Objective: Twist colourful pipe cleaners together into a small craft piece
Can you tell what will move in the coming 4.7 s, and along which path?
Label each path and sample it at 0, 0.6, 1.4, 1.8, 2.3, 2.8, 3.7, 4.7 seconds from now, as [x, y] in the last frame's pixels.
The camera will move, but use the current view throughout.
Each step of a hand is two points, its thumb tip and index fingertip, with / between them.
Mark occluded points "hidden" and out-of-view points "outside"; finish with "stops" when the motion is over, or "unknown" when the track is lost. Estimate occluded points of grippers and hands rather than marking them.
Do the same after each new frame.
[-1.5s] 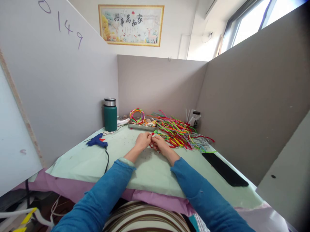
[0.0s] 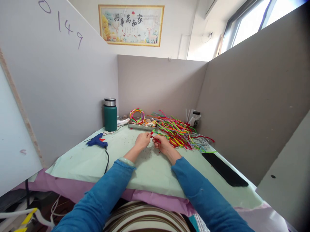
red and green twisted pipe cleaner piece: [155, 137] [156, 136] [155, 128] [155, 130] stops
right hand: [154, 137]/[154, 139] [157, 135]/[156, 137] [159, 130]/[156, 136] [154, 134]/[154, 138] stops

